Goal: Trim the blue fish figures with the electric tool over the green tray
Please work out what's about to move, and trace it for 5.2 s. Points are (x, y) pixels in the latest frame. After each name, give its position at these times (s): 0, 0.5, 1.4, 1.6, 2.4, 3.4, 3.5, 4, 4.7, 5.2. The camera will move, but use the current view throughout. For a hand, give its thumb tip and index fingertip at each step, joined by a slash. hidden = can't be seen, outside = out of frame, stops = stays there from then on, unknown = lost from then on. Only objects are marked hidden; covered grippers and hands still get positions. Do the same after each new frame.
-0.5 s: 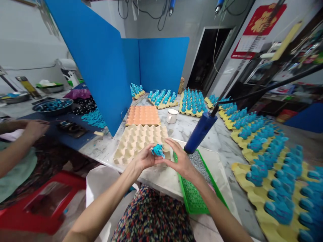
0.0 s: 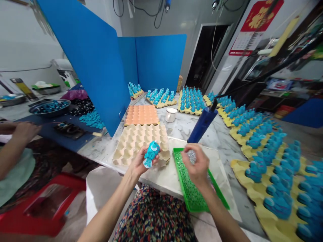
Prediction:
blue fish figure: (152, 153) (154, 153) (165, 159) (164, 161) (164, 158) (161, 163) (164, 162) (173, 174) stops
dark blue corded electric tool: (202, 125) (202, 125) (194, 122) (191, 122) (190, 123) (190, 123) (190, 123) (199, 135) (194, 125) (194, 130)
left hand: (151, 147)/(157, 146) (152, 147)/(154, 149) (168, 159)/(165, 151) (164, 157)/(165, 154) (163, 152)/(166, 153) (164, 157)/(164, 157) (165, 157)/(166, 158) (175, 170)/(175, 166) stops
right hand: (183, 152)/(184, 150) (156, 159)/(154, 146) (188, 131)/(193, 121) (183, 129)/(189, 121) (167, 160)/(163, 150) (167, 169)/(160, 158) (179, 161)/(176, 148) (188, 145)/(192, 134) (200, 126)/(196, 117) (198, 135)/(197, 124)

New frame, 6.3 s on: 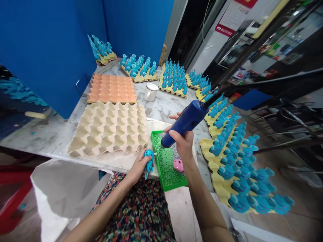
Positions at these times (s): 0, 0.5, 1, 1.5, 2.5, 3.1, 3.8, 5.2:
dark blue corded electric tool: (184, 124) (184, 125) (182, 125) (180, 128) (188, 125) (190, 130) (189, 138) (186, 134)
right hand: (173, 130)/(177, 116) (169, 129)/(174, 123) (168, 129)/(171, 125) (166, 133)/(171, 126) (169, 131)/(172, 125) (168, 135)/(172, 126) (164, 143)/(162, 144) (170, 139)/(176, 131)

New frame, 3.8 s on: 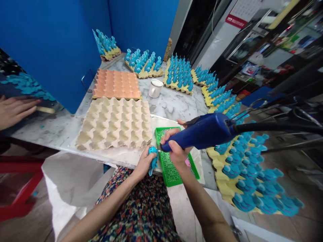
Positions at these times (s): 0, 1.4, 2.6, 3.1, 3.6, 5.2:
blue fish figure: (153, 158) (151, 159) (152, 166) (152, 163) (151, 159) (147, 165)
dark blue corded electric tool: (197, 134) (192, 132) hidden (186, 129) (187, 133) (207, 146)
left hand: (155, 154)/(156, 152) (155, 155)/(155, 155) (157, 159)/(157, 157) (157, 163)/(157, 158) (154, 158)/(154, 153) (154, 157)/(158, 157)
right hand: (169, 139)/(167, 140) (175, 136)/(181, 128) unknown

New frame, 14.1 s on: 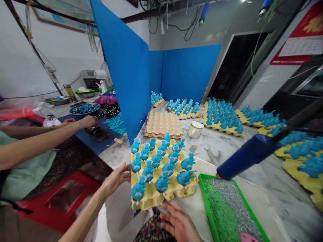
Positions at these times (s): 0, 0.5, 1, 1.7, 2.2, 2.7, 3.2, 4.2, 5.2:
dark blue corded electric tool: (246, 157) (246, 157) (246, 157) (252, 160) (259, 186) (258, 191) (272, 197) (247, 185) (252, 194)
yellow egg tray of blue fish figures: (160, 171) (165, 162) stops
blue fish figure: (138, 190) (143, 170) (143, 170) (140, 167) (203, 214) (206, 210) (208, 212) (206, 211) (207, 216)
left hand: (128, 162)/(137, 165) (129, 153)/(136, 155) (128, 147)/(137, 151) (140, 170)/(136, 162) (205, 209)/(202, 209) (210, 207)/(208, 208) (213, 211)/(210, 213) (211, 210)/(210, 213) (210, 212)/(209, 218)
right hand: (172, 207)/(167, 200) (196, 192)/(194, 184) unknown

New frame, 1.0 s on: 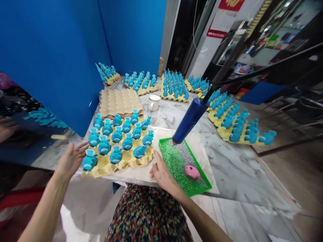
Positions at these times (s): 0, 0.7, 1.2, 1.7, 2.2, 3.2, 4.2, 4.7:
dark blue corded electric tool: (190, 120) (188, 120) (192, 138) (192, 141) (199, 142) (186, 139) (187, 146) (199, 138)
blue fish figure: (89, 161) (83, 165) (157, 175) (161, 170) (163, 170) (161, 170) (162, 173) (160, 179)
left hand: (75, 144)/(90, 144) (96, 163)/(89, 158) (162, 169)/(160, 169) (165, 165)/(165, 165) (167, 167)/(167, 168) (166, 166)/(167, 168) (166, 168)/(166, 172) (165, 171)/(164, 174)

